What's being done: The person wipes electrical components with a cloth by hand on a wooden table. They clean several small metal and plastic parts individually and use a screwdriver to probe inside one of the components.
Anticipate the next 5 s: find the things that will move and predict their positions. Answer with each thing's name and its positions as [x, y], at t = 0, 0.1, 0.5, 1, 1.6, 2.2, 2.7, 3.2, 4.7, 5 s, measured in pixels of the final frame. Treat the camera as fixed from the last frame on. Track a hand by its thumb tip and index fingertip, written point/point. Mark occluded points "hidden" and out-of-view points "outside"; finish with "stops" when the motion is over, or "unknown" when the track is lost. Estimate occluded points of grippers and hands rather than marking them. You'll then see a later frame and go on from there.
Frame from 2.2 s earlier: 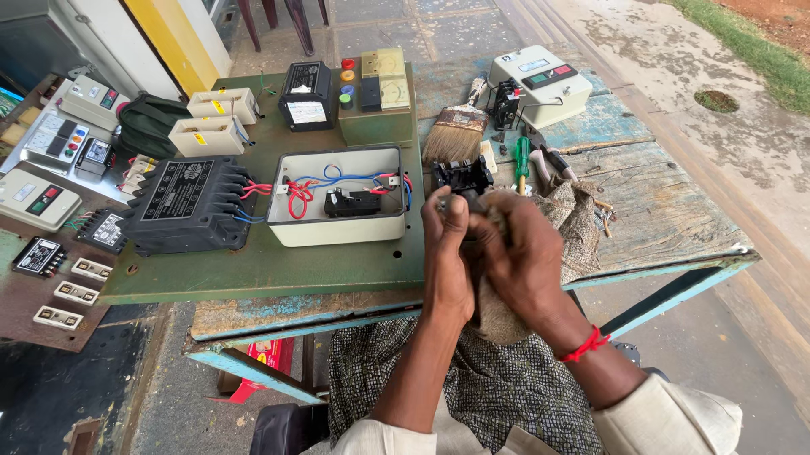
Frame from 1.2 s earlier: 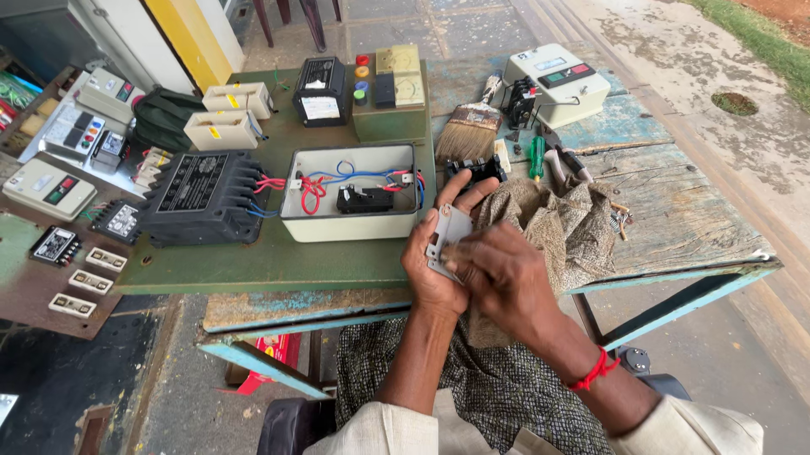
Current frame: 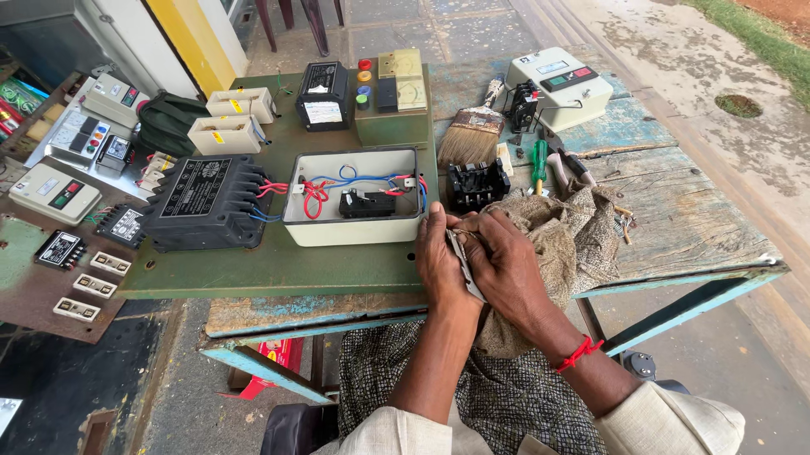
gray rectangular cover plate: [463, 263] [466, 265] [472, 229] [464, 219] [459, 221] [451, 237] [462, 244] [444, 232] [452, 235] [448, 240]
left hand: [429, 213]/[450, 224] [429, 208]/[447, 211] [440, 220]/[485, 193] [405, 205]/[470, 183] [420, 200]/[480, 190] [413, 210]/[479, 204] [416, 210]/[473, 201] [405, 209]/[474, 196] [434, 222]/[459, 190] [434, 223]/[453, 196]
right hand: [465, 237]/[464, 226] [464, 237]/[461, 229] [496, 194]/[503, 195] [455, 254]/[450, 241] [466, 229]/[478, 207] [446, 246]/[454, 212] [471, 220]/[481, 187] [457, 226]/[461, 194] [475, 199]/[495, 149] [466, 210]/[474, 167]

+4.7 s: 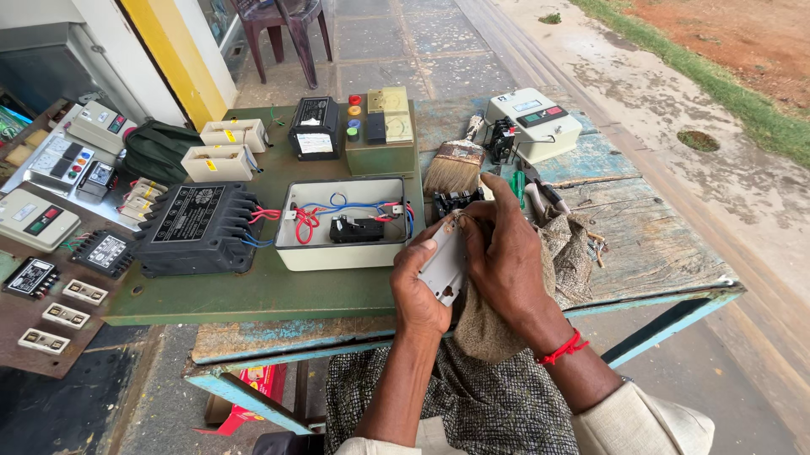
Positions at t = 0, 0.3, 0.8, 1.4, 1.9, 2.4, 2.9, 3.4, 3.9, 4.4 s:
brown woven cloth: [544, 272] [543, 270] [543, 264] [541, 270] [536, 266] [532, 266] [535, 264] [538, 260] [526, 264] [637, 217]
gray rectangular cover plate: [444, 259] [440, 264] [442, 261] [445, 262] [450, 253] [454, 255] [452, 252] [451, 252] [452, 261] [467, 244]
left hand: [427, 246]/[451, 216] [426, 247]/[445, 222] [423, 245]/[448, 216] [426, 243]/[454, 213] [420, 228]/[450, 209] [424, 227]/[458, 221] [422, 229]/[453, 221] [437, 246]/[461, 211] [431, 249]/[454, 211] [464, 219]/[477, 202]
right hand: [466, 225]/[484, 179] [458, 235]/[465, 195] [470, 256]/[472, 220] [470, 265]/[469, 227] [458, 291]/[462, 271] [456, 299]/[453, 281] [460, 300]/[452, 281] [466, 280]/[461, 263] [524, 214]/[518, 194] [644, 170]/[642, 182]

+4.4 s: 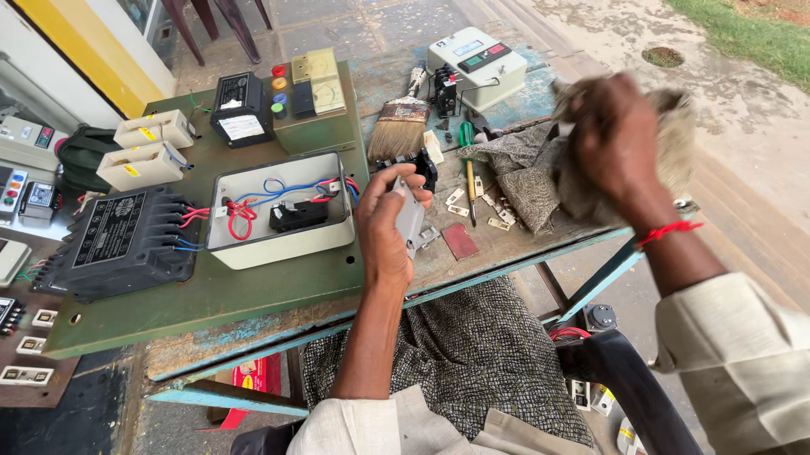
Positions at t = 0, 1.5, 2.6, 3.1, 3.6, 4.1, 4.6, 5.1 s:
brown woven cloth: [582, 158] [646, 177] [583, 165] [587, 183] [584, 189] [571, 190] [570, 186] [564, 193]
gray rectangular cover plate: [408, 217] hidden hidden [450, 210] stops
small white square frame: hidden hidden [515, 170] hidden hidden hidden hidden [527, 188]
left hand: [398, 192]/[412, 171] [483, 178]/[478, 169] [507, 162]/[513, 158] [536, 180]/[536, 181] [540, 186]/[538, 188] [528, 184]/[528, 188] [513, 183]/[514, 186] [528, 196]/[528, 197]
right hand: [583, 106]/[583, 120] [589, 158]/[593, 136] [566, 158]/[567, 139] [548, 175]/[553, 160] [555, 167]/[557, 160] [542, 170]/[543, 160] [525, 184]/[539, 165] [544, 168]/[546, 162]

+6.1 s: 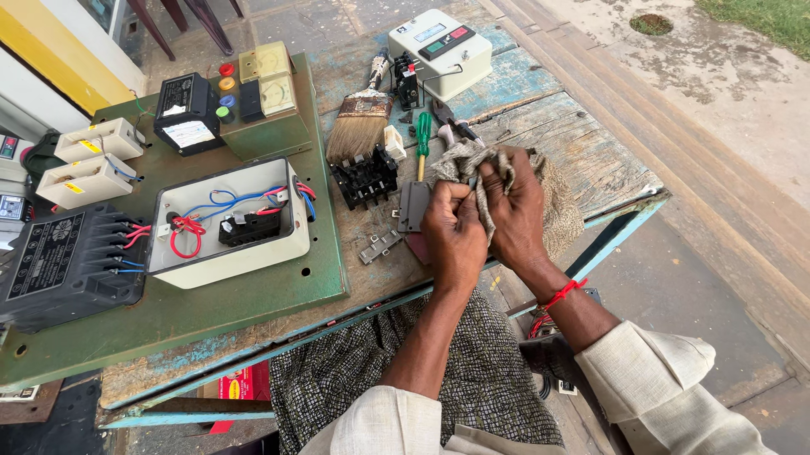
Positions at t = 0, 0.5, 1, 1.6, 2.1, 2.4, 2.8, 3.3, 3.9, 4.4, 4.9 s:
brown woven cloth: [519, 183] [513, 188] [512, 194] [512, 193] [510, 194] [507, 200] [519, 198] stops
small white square frame: hidden hidden [466, 187] [463, 186] [463, 186] [442, 191] [458, 189] [456, 193] hidden hidden hidden
left hand: [474, 194]/[473, 199] [460, 185]/[463, 185] [465, 189]/[470, 189] [459, 188]/[462, 189] [458, 187]/[461, 187] [432, 184]/[435, 189] [457, 186]/[460, 192] [454, 188]/[458, 193] [442, 186]/[448, 181] [449, 187]/[454, 180] [468, 193]/[470, 197]
right hand: [484, 166]/[488, 160] [482, 174]/[476, 167] [481, 166]/[481, 163] [487, 162]/[488, 161] [482, 167]/[483, 168] [487, 170]/[485, 179] [464, 176]/[468, 166] [465, 179]/[483, 164] [461, 185]/[482, 157] [465, 182]/[488, 154] [477, 172]/[500, 146]

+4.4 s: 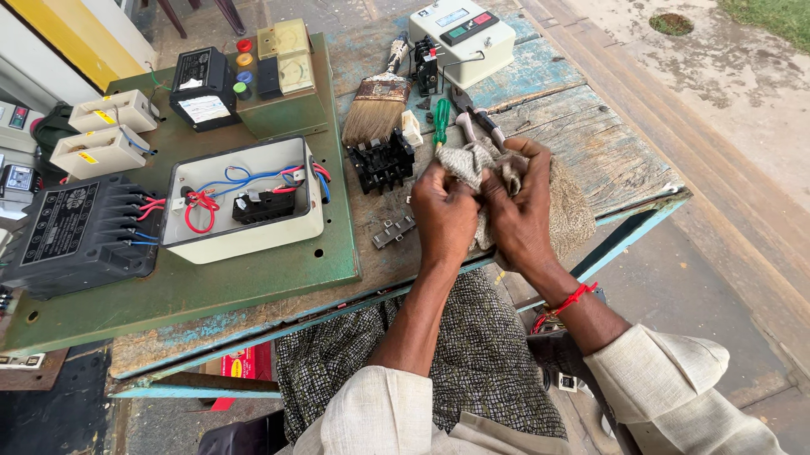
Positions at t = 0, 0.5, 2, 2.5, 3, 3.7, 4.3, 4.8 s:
left hand: [466, 176]/[472, 169] [485, 183]/[487, 187] [468, 182]/[472, 186] [458, 176]/[459, 191] [452, 178]/[457, 179] [458, 177]/[457, 192] [468, 181]/[466, 195] [466, 176]/[461, 186]
right hand: [483, 171]/[509, 143] [497, 162]/[521, 136] [479, 174]/[483, 159] [476, 178]/[488, 159] [473, 176]/[484, 168] [470, 180]/[481, 177] [500, 155]/[502, 157] [480, 170]/[486, 163]

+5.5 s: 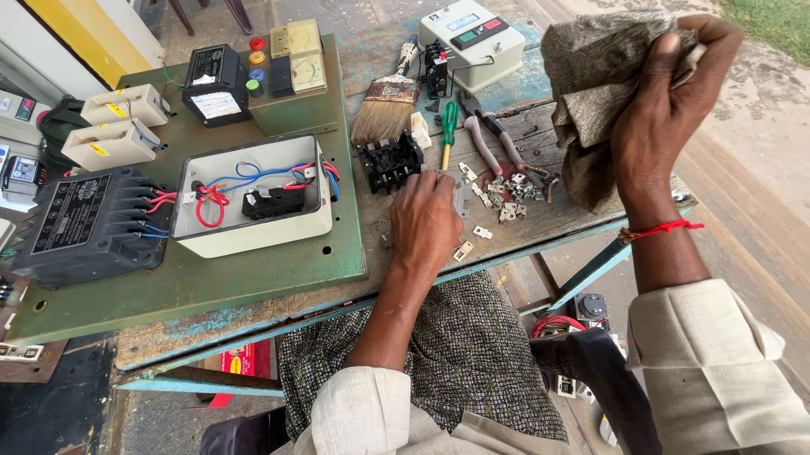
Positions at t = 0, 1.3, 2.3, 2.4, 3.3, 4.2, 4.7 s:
brown woven cloth: [605, 95] [584, 156] [588, 162] [587, 162] [586, 160] [596, 161] [564, 177]
small dark gray metal core: hidden hidden hidden hidden hidden [426, 124] [449, 167]
left hand: [449, 209]/[448, 185] [396, 188]/[377, 138] [384, 146]/[386, 138] [383, 147]/[388, 135] [385, 121]/[386, 106] [450, 128]/[440, 117] [475, 168]/[470, 163]
right hand: [666, 40]/[673, 38] [558, 121]/[564, 118] [558, 122]/[566, 120] [557, 121]/[566, 120] [557, 123]/[564, 120] [568, 127]/[578, 113] [497, 190]/[488, 150]

